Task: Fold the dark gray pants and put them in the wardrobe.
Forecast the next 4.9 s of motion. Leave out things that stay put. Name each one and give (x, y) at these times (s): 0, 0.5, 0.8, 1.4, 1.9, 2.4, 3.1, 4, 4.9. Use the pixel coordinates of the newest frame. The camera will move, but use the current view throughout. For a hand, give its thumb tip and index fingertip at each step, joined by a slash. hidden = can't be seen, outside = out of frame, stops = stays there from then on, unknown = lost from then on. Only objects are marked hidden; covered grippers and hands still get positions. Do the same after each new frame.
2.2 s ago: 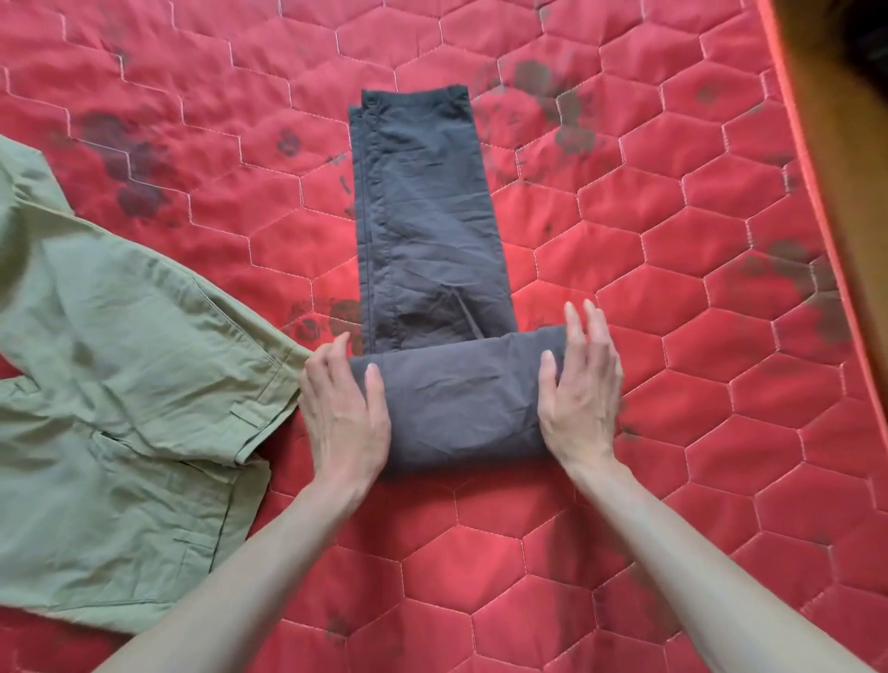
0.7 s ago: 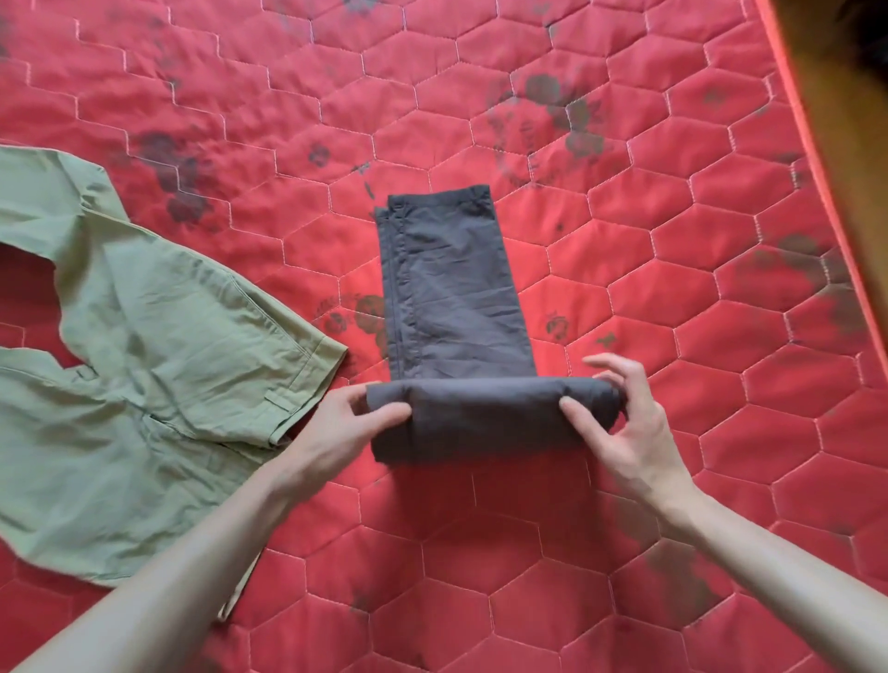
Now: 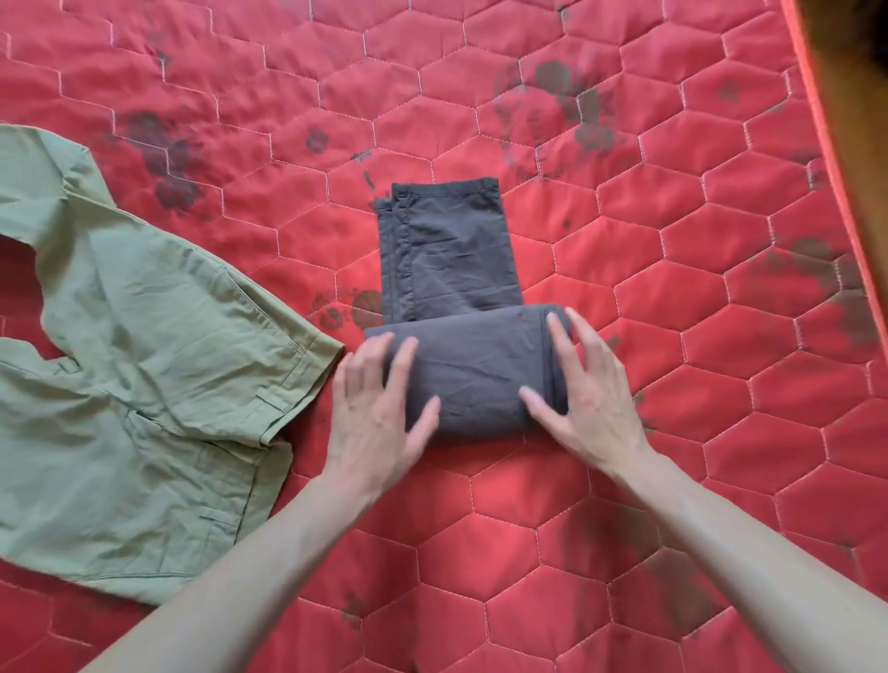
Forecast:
dark gray pants: (461, 333) (458, 328) (461, 342) (467, 383) (468, 378) (449, 392) (454, 474) hidden hidden
left hand: (433, 400)/(407, 339) (415, 421)/(429, 372) (420, 435)/(443, 401) (377, 355)/(383, 353) (430, 363)/(373, 366) (421, 376)/(412, 372) (389, 466)/(399, 434) unknown
right hand: (527, 387)/(557, 318) (529, 431)/(517, 370) (542, 421)/(534, 397) (519, 317)/(520, 307) (537, 362)/(562, 334) (500, 341)/(524, 340) (556, 332)/(514, 363) unknown

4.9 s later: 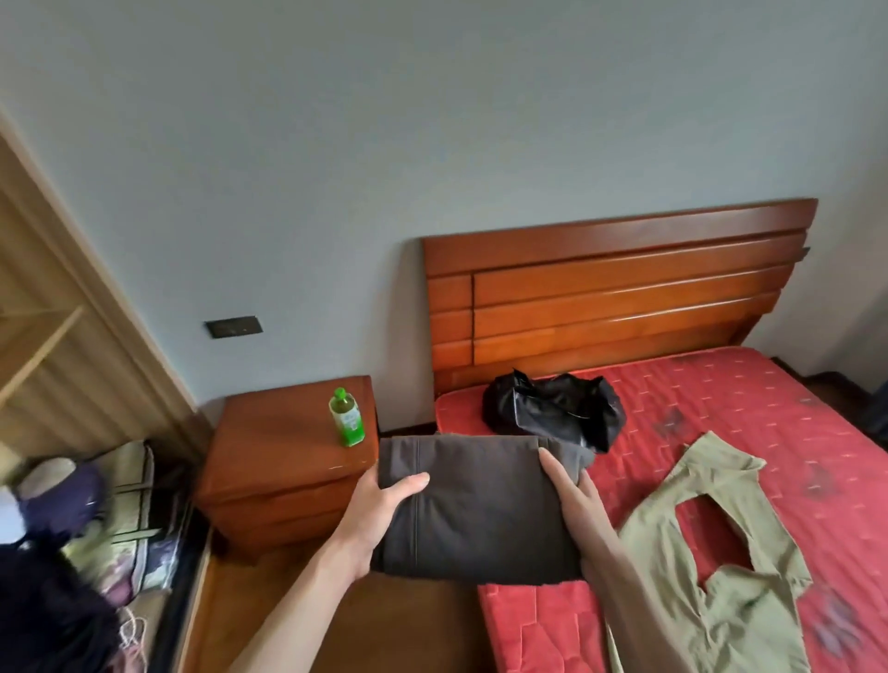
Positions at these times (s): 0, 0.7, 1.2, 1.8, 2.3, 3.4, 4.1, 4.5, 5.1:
dark gray pants: (479, 506) (298, 379) (202, 334) outside outside outside outside outside outside
left hand: (427, 468)/(419, 458) (244, 365)/(249, 368) (145, 335)/(134, 335) outside outside outside outside outside outside
right hand: (536, 457)/(540, 455) (327, 347)/(344, 335) (222, 295)/(233, 294) (5, 310)/(25, 311) outside outside outside outside outside

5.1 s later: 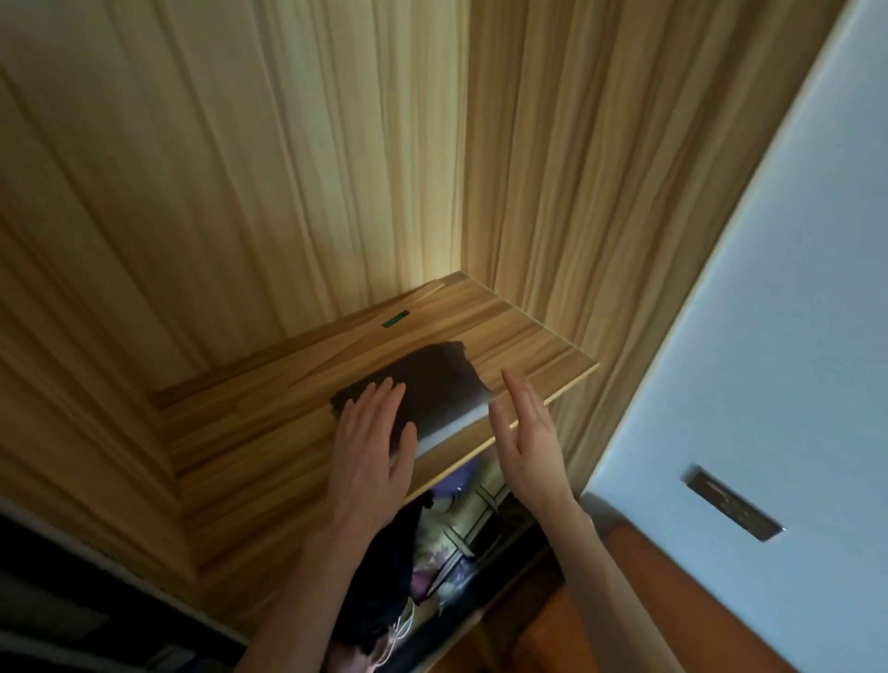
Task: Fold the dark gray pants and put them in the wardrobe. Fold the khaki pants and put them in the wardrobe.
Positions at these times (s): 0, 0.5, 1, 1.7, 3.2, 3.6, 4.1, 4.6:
left hand: (406, 422)/(400, 386) (542, 558)/(535, 498) outside unknown
right hand: (497, 403)/(504, 373) (663, 611)/(699, 556) outside unknown

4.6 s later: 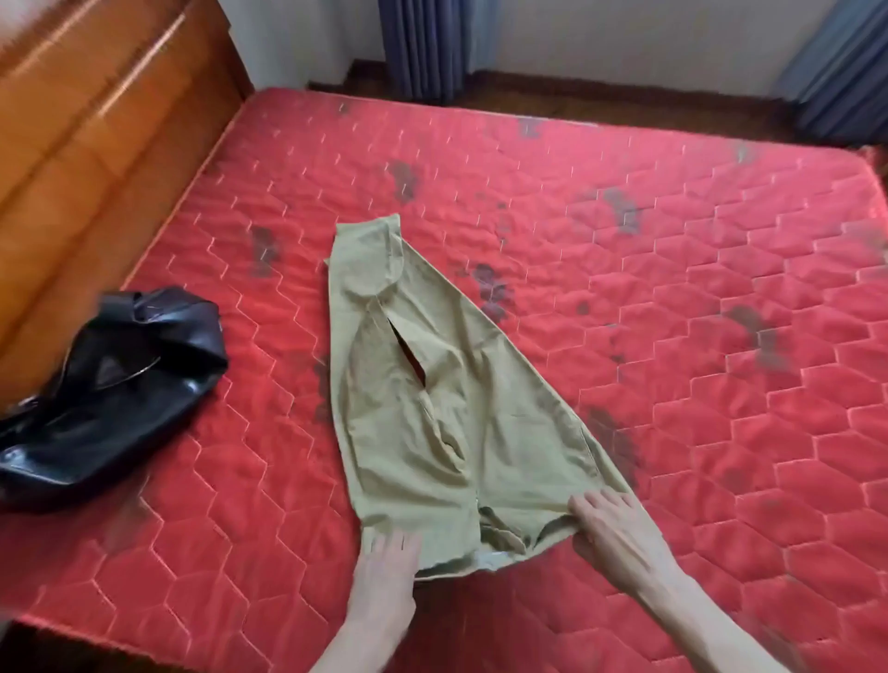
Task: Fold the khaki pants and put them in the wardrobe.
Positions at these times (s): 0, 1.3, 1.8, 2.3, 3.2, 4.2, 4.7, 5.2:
khaki pants: (437, 409) hidden hidden hidden hidden outside outside (569, 240)

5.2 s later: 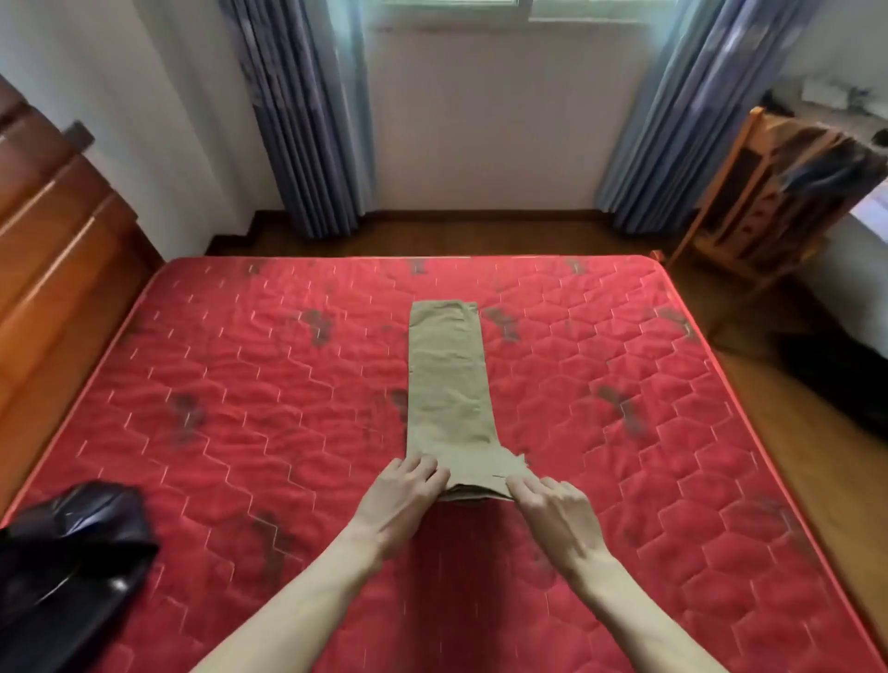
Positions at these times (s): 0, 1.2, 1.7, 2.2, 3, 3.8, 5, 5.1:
khaki pants: (451, 402) (459, 515) (459, 514) (459, 514) (460, 528) stops
left hand: (415, 509)/(433, 496) outside (454, 619)/(446, 582) outside/(442, 623) outside/(442, 664) (422, 641)/(429, 650) (432, 600)/(430, 600) (429, 600)/(428, 598)
right hand: (537, 528)/(525, 509) outside (465, 601)/(469, 567) (495, 640)/(505, 595) outside/(488, 665) (497, 670)/(502, 650) (483, 636)/(491, 598) (482, 636)/(491, 596)

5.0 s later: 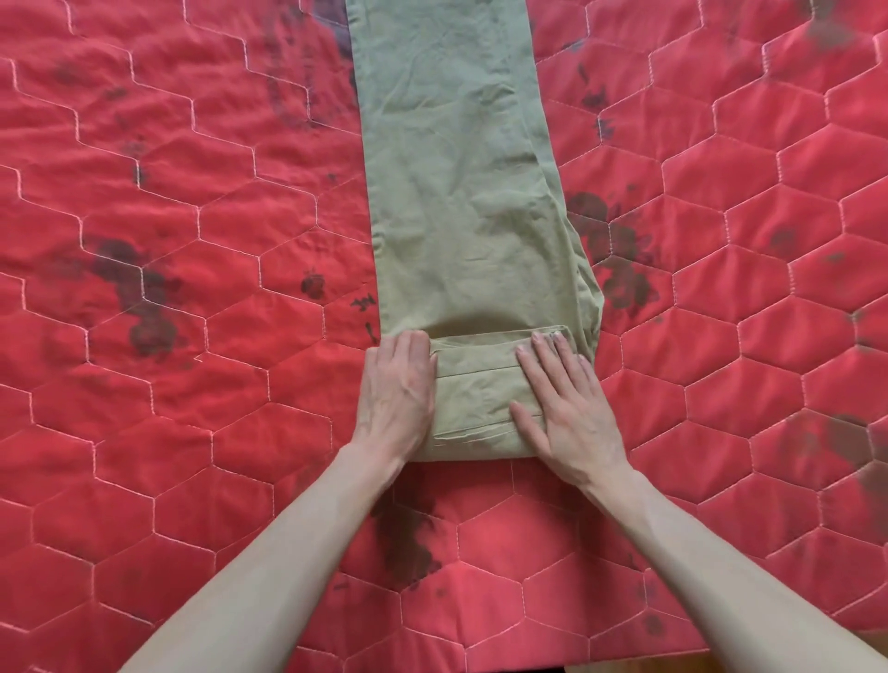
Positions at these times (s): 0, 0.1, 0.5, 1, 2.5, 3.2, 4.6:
khaki pants: (472, 243) (470, 243) (467, 239) (470, 233) (453, 216) (459, 202) (441, 229)
left hand: (427, 357)/(424, 357) (424, 356)/(422, 353) (428, 357)/(422, 332) (391, 410)/(438, 371) (401, 345)/(387, 359) (451, 406)/(441, 308) (385, 320)/(374, 325)
right hand: (516, 398)/(527, 347) (513, 398)/(528, 344) (533, 447)/(513, 373) (597, 393)/(544, 357) (560, 282)/(572, 292) (495, 371)/(519, 285) (551, 271)/(534, 306)

